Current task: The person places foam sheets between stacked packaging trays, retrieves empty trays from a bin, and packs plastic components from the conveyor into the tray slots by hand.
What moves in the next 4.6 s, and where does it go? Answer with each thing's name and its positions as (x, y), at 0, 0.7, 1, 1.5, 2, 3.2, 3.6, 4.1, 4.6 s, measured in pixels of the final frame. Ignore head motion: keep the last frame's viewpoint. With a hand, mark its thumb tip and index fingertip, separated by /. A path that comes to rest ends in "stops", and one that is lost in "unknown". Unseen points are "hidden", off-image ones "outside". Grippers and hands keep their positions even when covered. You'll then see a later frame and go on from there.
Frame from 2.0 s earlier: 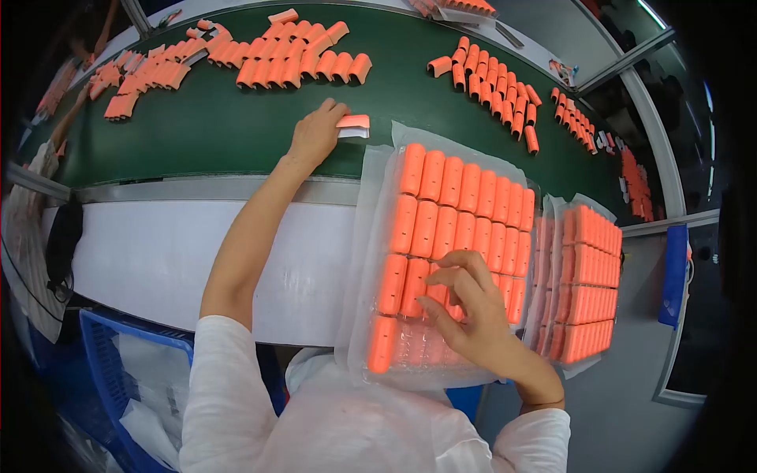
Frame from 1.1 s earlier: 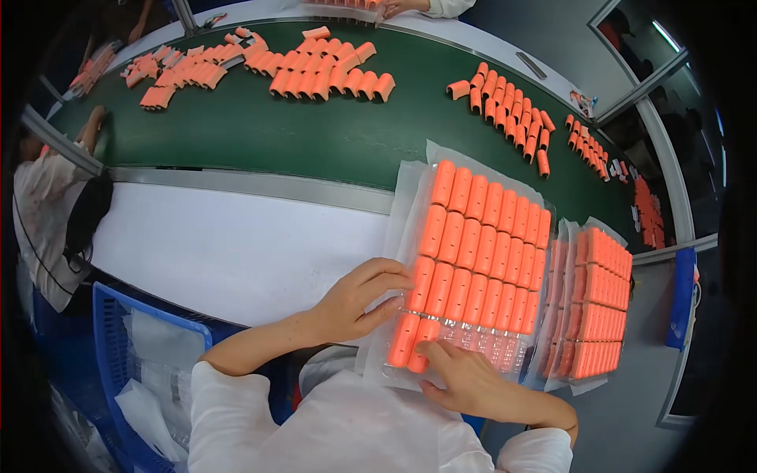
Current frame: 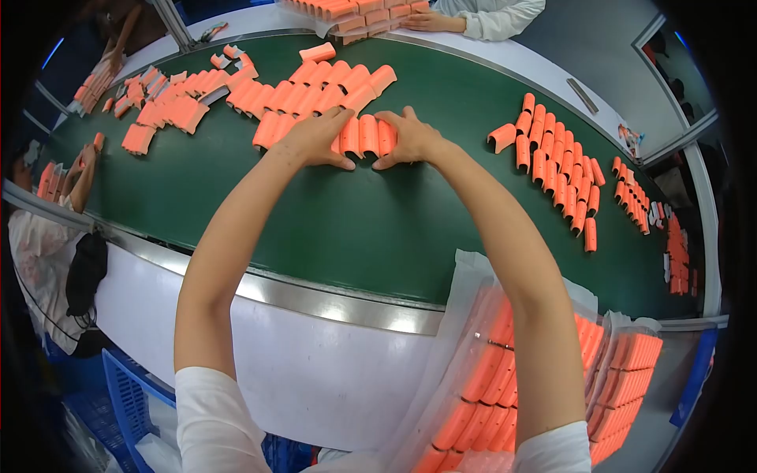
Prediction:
bunch of four orange shells: (364, 136) (380, 149) (377, 149) (374, 154) (574, 356) (534, 458) (539, 451) stops
orange plastic shell: (590, 234) (590, 234) (590, 234) (590, 234) (590, 234) (590, 234) (590, 234) (576, 219) (581, 440)
left hand: (348, 170)/(350, 118) (358, 180)/(352, 125) (357, 179)/(356, 125) (364, 185)/(360, 128) (536, 395)/(576, 335) outside/(565, 449) (534, 470)/(563, 433) (513, 443)/(520, 403) (499, 432)/(481, 397)
right hand: (379, 172)/(381, 118) (424, 183)/(416, 124) (405, 188)/(393, 125) (392, 188)/(383, 133) (590, 376)/(612, 319) (586, 448)/(598, 430) (619, 400)/(630, 378) (576, 235)/(583, 212) (578, 448)/(595, 435)

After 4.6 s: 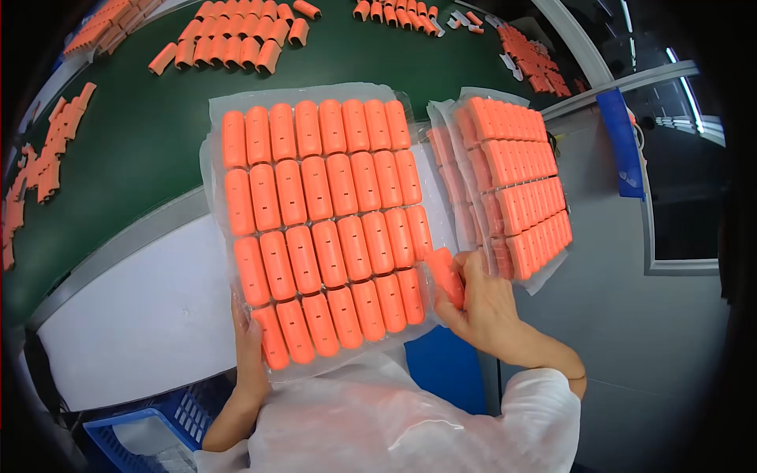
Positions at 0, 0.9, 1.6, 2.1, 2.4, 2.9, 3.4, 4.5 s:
orange plastic shell: (446, 277) hidden hidden hidden hidden (453, 247) stops
filled trays of orange shells: (325, 225) (362, 196) (352, 196) stops
white foam sheet: hidden outside outside outside hidden (126, 393) (437, 216) (636, 211)
left hand: (253, 315)/(238, 282) (280, 351)/(256, 300) (193, 445)/(169, 413) outside unknown
right hand: (439, 292)/(457, 262) (433, 212)/(425, 213) (288, 211)/(292, 152) (212, 287)/(179, 223) (164, 417)/(114, 324) (172, 374)/(121, 296) (515, 171)/(471, 144) (645, 221)/(660, 174)

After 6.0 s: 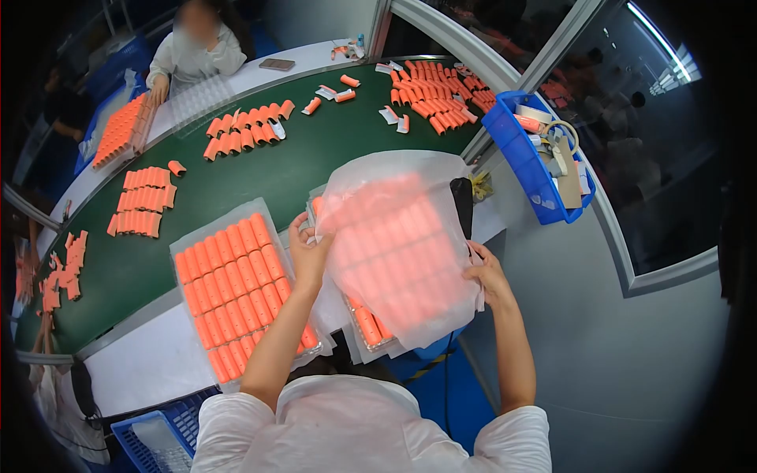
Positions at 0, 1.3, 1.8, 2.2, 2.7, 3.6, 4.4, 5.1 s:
orange plastic shell: (242, 359) (242, 359) (260, 368) (249, 366) (346, 308) (387, 312) (362, 272) (344, 244)
orange plastic shell: (325, 327) (325, 327) (334, 328) (351, 303) hidden hidden hidden hidden
filled trays of orange shells: (242, 298) (242, 298) (264, 301) (251, 265) (377, 223) (392, 232) (405, 215) (280, 198)
stack of filled trays: (390, 260) (390, 260) (390, 260) (390, 260) (390, 260) (390, 260) (365, 260) (297, 236)
white foam sheet: (396, 242) (405, 225) (405, 225) (405, 225) (405, 225) hidden hidden hidden
left hand: (333, 231)/(312, 216) (195, 314)/(214, 309) (199, 314)/(221, 304) (170, 288)/(188, 265) (305, 220)/(329, 218) (326, 256)/(321, 256) (348, 303)/(365, 307) (354, 255)/(368, 251)
right hand: (464, 275)/(465, 241) (314, 255)/(321, 249) (291, 251)/(289, 268) (299, 193)/(286, 203) (429, 190)/(414, 189) (457, 194)/(448, 200) (460, 254)/(462, 251) (331, 149)/(326, 148)

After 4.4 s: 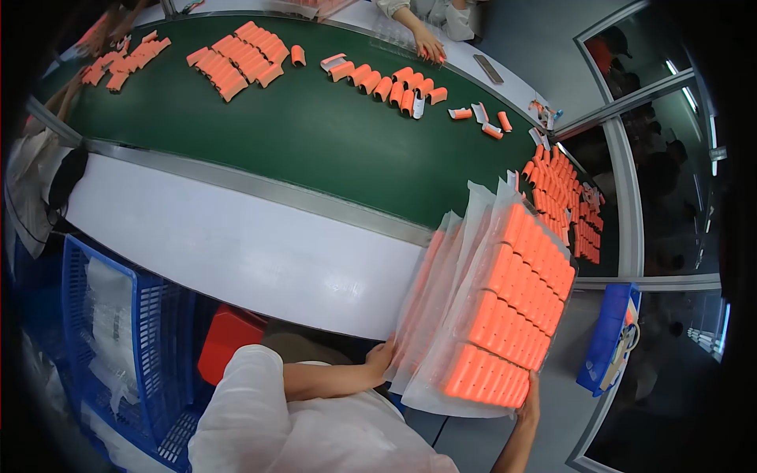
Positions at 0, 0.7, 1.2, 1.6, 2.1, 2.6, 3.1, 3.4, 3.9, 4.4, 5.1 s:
orange plastic shell: (460, 338) (458, 298) hidden hidden hidden hidden hidden hidden hidden hidden hidden
filled trays of orange shells: (509, 305) (426, 199) (416, 143) (465, 191) (447, 157) (449, 151) stops
stack of filled trays: (435, 307) (397, 237) (379, 190) (400, 222) (390, 210) (394, 180) stops
clear plastic slotted tray: hidden hidden hidden hidden hidden outside (219, 448) outside outside (473, 385) (520, 334)
orange plastic shell: hidden hidden hidden hidden hidden hidden hidden hidden hidden (528, 267) (503, 194)
orange plastic shell: hidden hidden hidden hidden hidden hidden hidden hidden hidden (563, 311) (546, 252)
left hand: (393, 334)/(402, 347) (432, 298)/(443, 301) (443, 243)/(453, 241) (339, 294)/(321, 281) (390, 244)/(328, 236) (287, 447)/(277, 446) (220, 429)/(223, 428) outside outside (448, 398)/(458, 382) (497, 202)/(506, 187)
right hand: (531, 370)/(521, 363) (543, 228)/(523, 212) (525, 158)/(521, 148) (522, 313)/(551, 282) (500, 276)/(536, 271) (385, 391)/(374, 392) (354, 404)/(346, 402) (363, 399)/(357, 396) outside/(383, 464) (485, 363)/(483, 342) (542, 245)/(553, 248)

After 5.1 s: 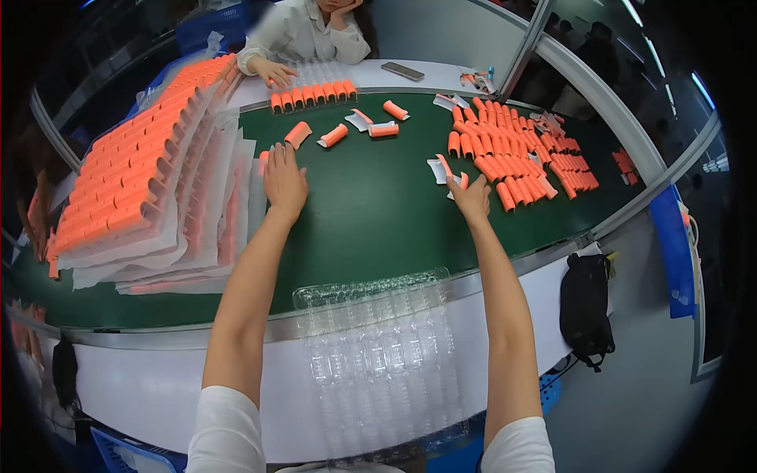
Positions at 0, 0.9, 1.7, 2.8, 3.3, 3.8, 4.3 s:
orange plastic shell: (279, 154) (344, 209) (356, 212) (354, 212) (370, 221) (402, 295) (425, 288)
orange plastic shell: (459, 184) (382, 206) (379, 208) (374, 208) (390, 219) (421, 294) (427, 292)
orange plastic shell: (264, 163) (264, 163) (261, 165) (342, 203) (359, 224) (387, 298) (409, 290)
orange plastic shell: (440, 168) (440, 168) (425, 176) (394, 203) (407, 219) (435, 293) (446, 291)
left hand: (300, 168)/(288, 144) (339, 208)/(335, 202) (300, 171)/(295, 147) (340, 230)/(350, 176) (375, 251)/(369, 203) (400, 327)/(395, 277) (403, 340)/(394, 304)
right hand: (446, 180)/(481, 175) (382, 228)/(382, 182) (434, 196)/(424, 167) (390, 232)/(384, 180) (403, 248)/(397, 197) (434, 320)/(428, 268) (451, 309)/(435, 280)

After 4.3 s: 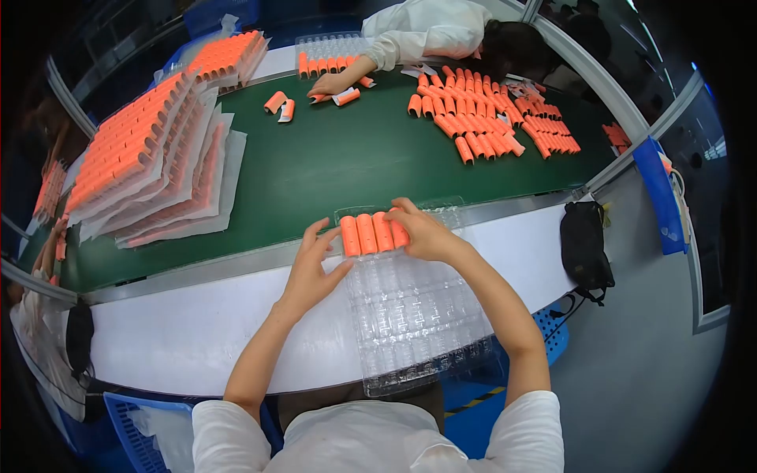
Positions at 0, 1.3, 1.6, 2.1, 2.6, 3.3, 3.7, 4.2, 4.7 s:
orange plastic shell: (383, 232) (414, 223) (414, 223) (414, 223) (414, 223) hidden hidden hidden hidden
orange plastic shell: (400, 229) (425, 224) (425, 224) (425, 224) (425, 224) (425, 224) (425, 224) hidden hidden
bunch of four orange shells: (483, 145) (483, 145) (483, 145) (483, 145) (483, 145) (476, 146) (470, 149) (484, 193) (475, 215)
left hand: (351, 267)/(341, 232) (414, 225)/(420, 227) (424, 221)/(429, 225) (435, 350)/(426, 338) (400, 305)/(386, 275) (470, 168)/(468, 131) (473, 166)/(463, 130) (482, 208)/(478, 170) (484, 228)/(480, 197)
right hand: (405, 245)/(386, 217) (507, 264)/(512, 241) (509, 264)/(515, 242) (511, 263)/(517, 242) (506, 249)/(510, 226) (499, 158)/(484, 133) (490, 169)/(477, 136) (514, 207)/(505, 172) (511, 217)/(505, 196)

